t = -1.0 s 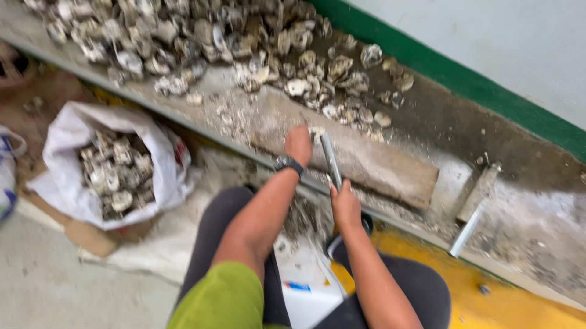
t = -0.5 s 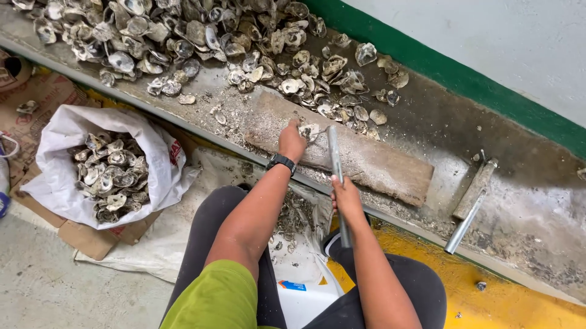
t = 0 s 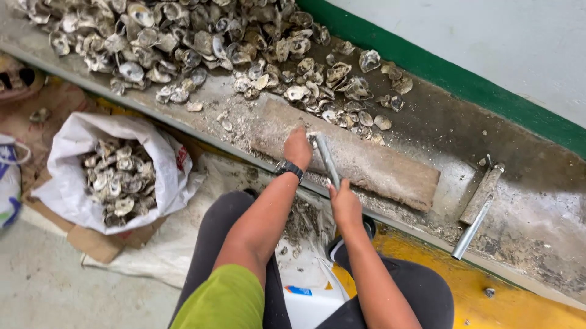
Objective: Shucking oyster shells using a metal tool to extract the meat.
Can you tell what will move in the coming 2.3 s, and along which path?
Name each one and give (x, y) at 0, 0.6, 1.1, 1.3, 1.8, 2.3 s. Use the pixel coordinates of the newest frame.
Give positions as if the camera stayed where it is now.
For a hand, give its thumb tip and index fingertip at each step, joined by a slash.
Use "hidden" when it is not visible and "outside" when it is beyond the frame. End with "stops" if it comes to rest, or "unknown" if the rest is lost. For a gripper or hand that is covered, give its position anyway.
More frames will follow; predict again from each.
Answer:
metal pipe tool with spike: (334, 178) (336, 185) (337, 185) (361, 169) (356, 171) (378, 165)
pale oyster shell: (309, 138) (315, 136) (315, 138) (314, 138) (316, 137) (322, 126)
left hand: (302, 139)/(302, 129) (301, 135)/(302, 130) (302, 135)/(304, 127) (301, 136)/(302, 128) (303, 136)/(304, 128) (330, 128)/(341, 134)
right hand: (329, 181)/(342, 183) (330, 185)/(338, 192) (331, 187)/(340, 193) (347, 178)/(355, 181) (345, 175)/(351, 185) (375, 171)/(367, 174)

